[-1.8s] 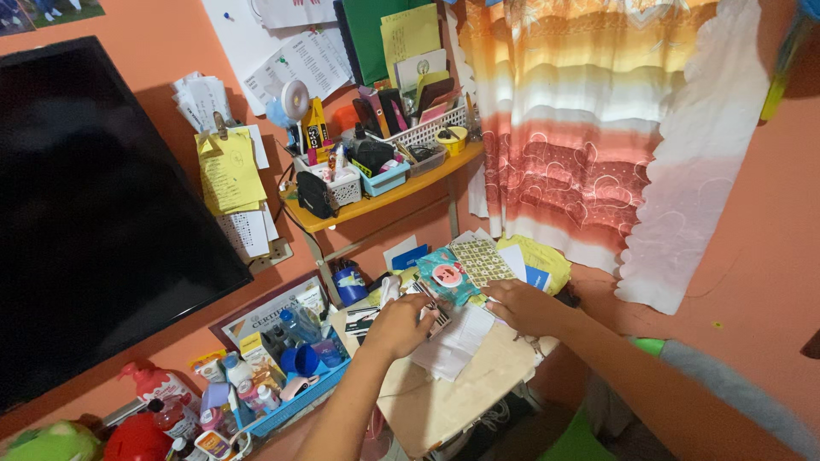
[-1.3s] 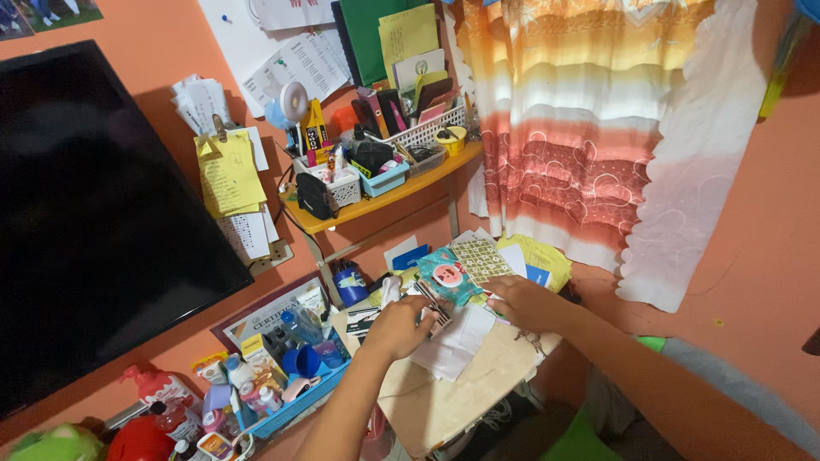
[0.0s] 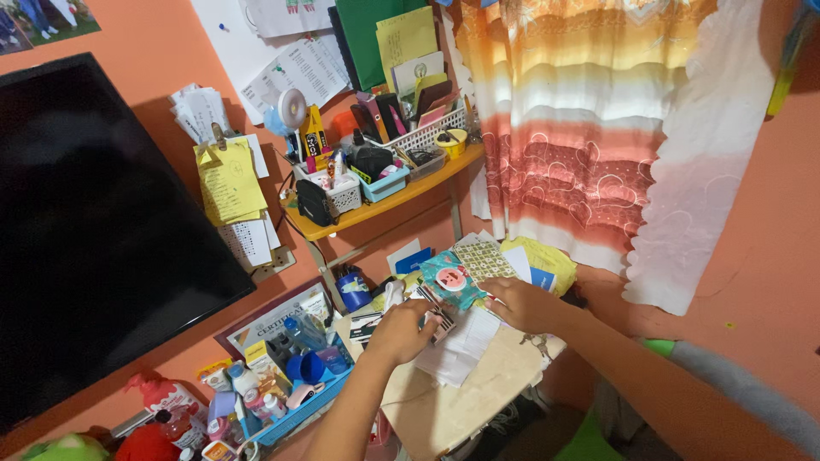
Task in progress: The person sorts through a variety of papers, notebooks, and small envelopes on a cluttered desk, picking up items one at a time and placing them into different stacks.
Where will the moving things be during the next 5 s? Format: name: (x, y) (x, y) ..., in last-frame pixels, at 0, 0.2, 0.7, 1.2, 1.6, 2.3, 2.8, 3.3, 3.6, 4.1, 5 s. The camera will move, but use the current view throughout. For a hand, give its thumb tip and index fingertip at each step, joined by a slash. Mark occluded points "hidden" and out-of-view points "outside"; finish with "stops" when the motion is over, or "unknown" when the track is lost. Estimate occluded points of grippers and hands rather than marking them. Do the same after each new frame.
black-and-white striped box: (436, 311) (436, 311) (436, 311) (436, 311) (436, 311) (436, 311) (426, 298) (427, 305) (428, 316) (430, 315) (417, 325)
left hand: (438, 320)/(436, 307) (439, 322)/(435, 311) (436, 320)/(434, 310) (432, 321)/(429, 311) (430, 320)/(427, 305) (431, 316)/(424, 303) (412, 302)/(407, 278) (403, 282)/(408, 265) (411, 289)/(416, 273) (418, 298)/(418, 277) (382, 336)/(380, 314)
right hand: (488, 305)/(481, 286) (486, 305)/(480, 286) (484, 303)/(478, 284) (490, 302)/(482, 282) (492, 300)/(483, 282) (477, 299)/(466, 282) (450, 285)/(443, 267) (421, 266)/(419, 252) (426, 273)/(426, 265) (439, 302)/(438, 288) (423, 323)/(434, 312)

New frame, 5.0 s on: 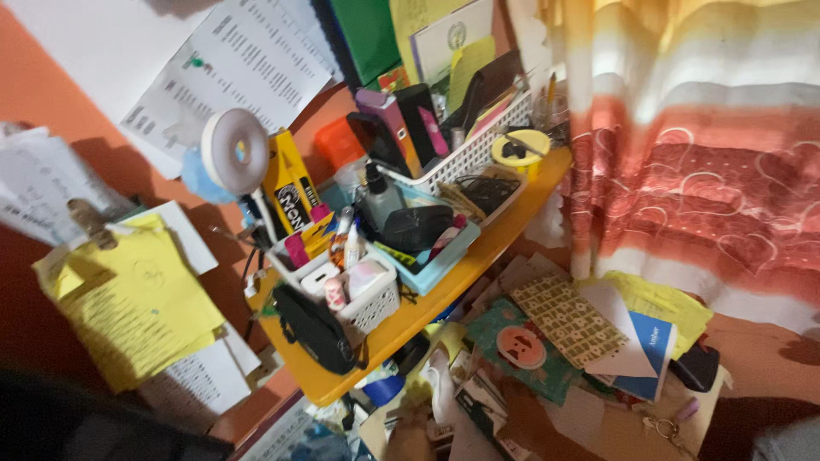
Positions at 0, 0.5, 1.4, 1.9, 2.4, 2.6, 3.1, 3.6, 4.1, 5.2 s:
black-and-white striped box: (484, 412) (502, 403) (499, 399) (505, 397) (509, 422) (505, 419) (490, 421) (506, 432) (506, 427) hidden
black-and-white striped box: (427, 440) (427, 440) (436, 443) (482, 446) outside outside outside outside outside hidden
left hand: (436, 434)/(425, 395) (425, 441)/(414, 407) outside/(405, 432) (474, 436)/(461, 414) (474, 459)/(460, 446) (468, 454)/(454, 444) (454, 411)/(462, 404) (486, 413)/(479, 406) (503, 429)/(484, 416) (461, 405)/(451, 393)
right hand: (495, 413)/(502, 385) (512, 419)/(517, 385) (504, 402)/(520, 367) (505, 389)/(498, 377) (517, 415)/(514, 396) (511, 416)/(506, 400) (510, 441)/(506, 394) (516, 456)/(506, 414) (513, 448)/(499, 423) (506, 404)/(499, 385)

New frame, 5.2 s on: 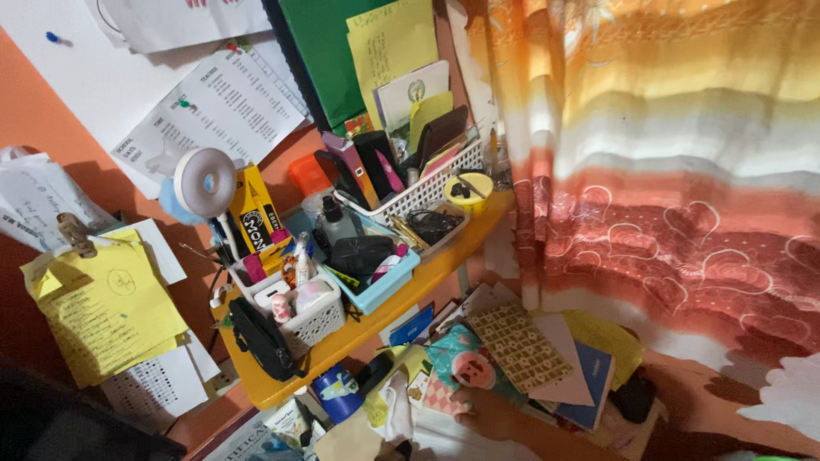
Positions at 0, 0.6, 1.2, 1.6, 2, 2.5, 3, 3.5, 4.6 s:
teal wet-wipes pack with pink lid: (470, 368) (475, 372) (493, 376) (495, 378) (493, 379) (492, 379) (491, 381) (490, 381) (488, 370)
yellow plaid floral notebook: (519, 347) (502, 329) (524, 339) (524, 337) (522, 341) (521, 342) (515, 341) (515, 341) (514, 330)
left hand: (418, 418)/(410, 407) (464, 371)/(463, 340) (496, 354)/(488, 329) (498, 358)/(491, 332) (488, 361)/(481, 334) (485, 362)/(479, 333) (485, 367)/(481, 336) (485, 367)/(480, 339) (482, 374)/(475, 342)
right hand: (460, 419)/(457, 402) (495, 359)/(491, 343) (547, 343)/(539, 315) (548, 346)/(538, 315) (540, 346)/(527, 311) (534, 347)/(523, 315) (531, 347)/(519, 313) (526, 347)/(512, 314) (530, 356)/(517, 326)

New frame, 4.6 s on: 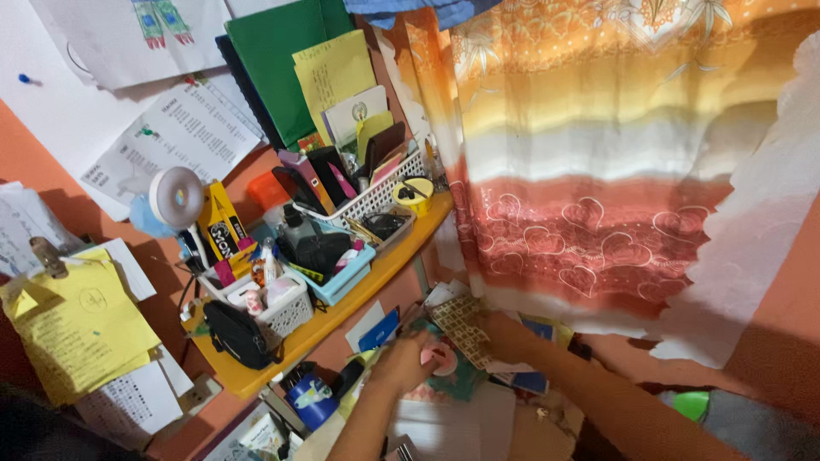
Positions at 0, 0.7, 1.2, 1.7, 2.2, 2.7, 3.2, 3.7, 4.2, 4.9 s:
teal wet-wipes pack with pink lid: (442, 361) (435, 360) (436, 353) (410, 365) (397, 343) (400, 351) (404, 360) (414, 368) (411, 371) (365, 423)
left hand: (437, 366)/(429, 339) (426, 378)/(422, 355) (432, 379)/(431, 359) (417, 347)/(426, 353) (401, 347)/(410, 347) (407, 367)/(407, 370) (405, 373)/(391, 382) (407, 387)/(408, 388) (400, 385)/(401, 382) (363, 424)/(340, 429)
right hand: (480, 347)/(466, 323) (464, 398)/(454, 380) (459, 406)/(452, 388) (432, 369)/(425, 352) (416, 387)/(407, 367) (423, 372)/(413, 347) (425, 370)/(414, 341) (428, 370)/(416, 344) (435, 396)/(422, 359) (438, 379)/(426, 353)

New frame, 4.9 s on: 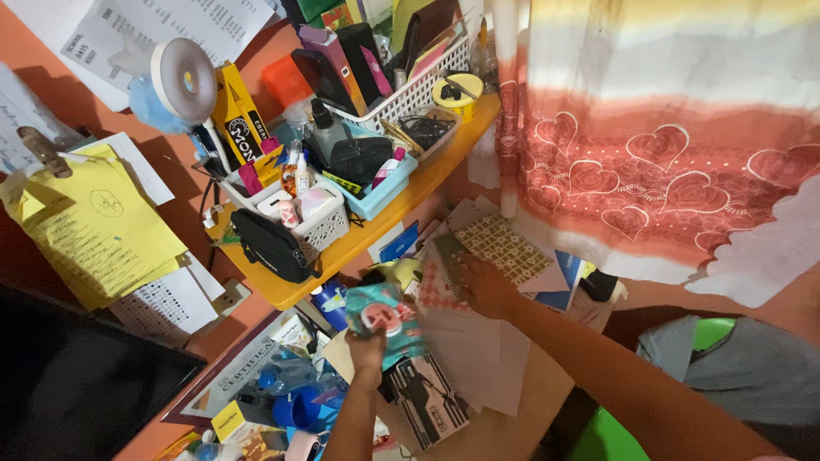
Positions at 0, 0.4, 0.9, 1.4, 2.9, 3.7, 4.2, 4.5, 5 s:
teal wet-wipes pack with pink lid: (383, 323) (363, 327) (371, 337) stops
olive-green spiral notebook: (450, 257) (450, 257) (454, 265) (462, 259) (475, 263) (476, 267) (469, 270) stops
left hand: (384, 325)/(360, 326) (418, 336)/(393, 316) (461, 314)/(444, 286) (473, 297)/(457, 275) (482, 303)/(472, 287) (497, 305)/(487, 287) (493, 307)/(485, 287) (487, 311)/(480, 288) (483, 308)/(474, 286)
right hand: (463, 290)/(453, 265) (467, 295)/(460, 270) (484, 300)/(481, 273) (493, 295)/(488, 269) (505, 302)/(497, 286) (525, 304)/(518, 286) (522, 302)/(517, 287) (520, 307)/(514, 289) (515, 305)/(510, 287)

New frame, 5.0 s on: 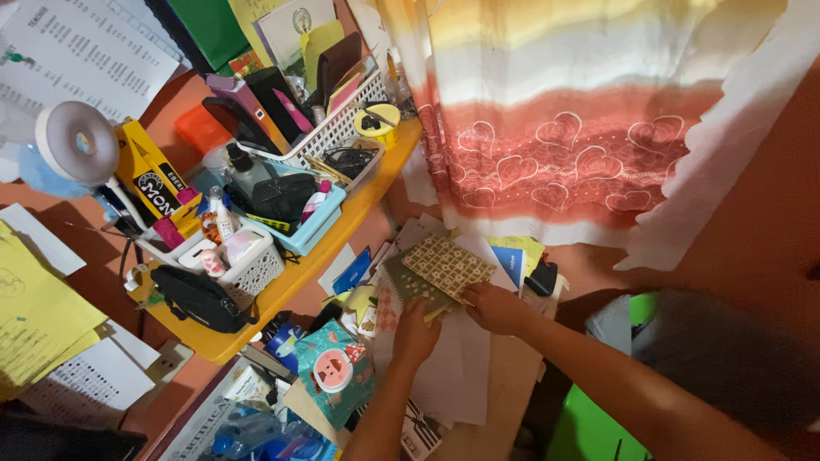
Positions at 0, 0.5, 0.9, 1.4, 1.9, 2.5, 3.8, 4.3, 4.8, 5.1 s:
yellow plaid floral notebook: (448, 266) (450, 266) (454, 266) (425, 276) (418, 290) (406, 293) (411, 281) (414, 274) (429, 304) (416, 327)
olive-green spiral notebook: (415, 287) (416, 287) (420, 290) (413, 291) (404, 275) (402, 278) (401, 281) (397, 278) (394, 266) (394, 266)
pale pink paper sheet: (497, 273) (497, 273) (498, 271) (486, 272) (490, 289) stops
left hand: (438, 319)/(427, 299) (431, 323)/(417, 301) (418, 326)/(409, 307) (424, 316)/(409, 295) (417, 305)/(394, 280) (403, 308)/(387, 288) (399, 312)/(401, 305) (421, 306)/(420, 300) (406, 312)/(395, 291) (388, 331)/(378, 328)
right hand: (468, 310)/(461, 294) (466, 316)/(459, 300) (466, 314)/(460, 300) (450, 296)/(442, 285) (436, 289)/(428, 281) (424, 288)/(415, 284) (423, 295)/(413, 267) (410, 295)/(415, 264) (441, 275)/(435, 283) (427, 279)/(426, 286)

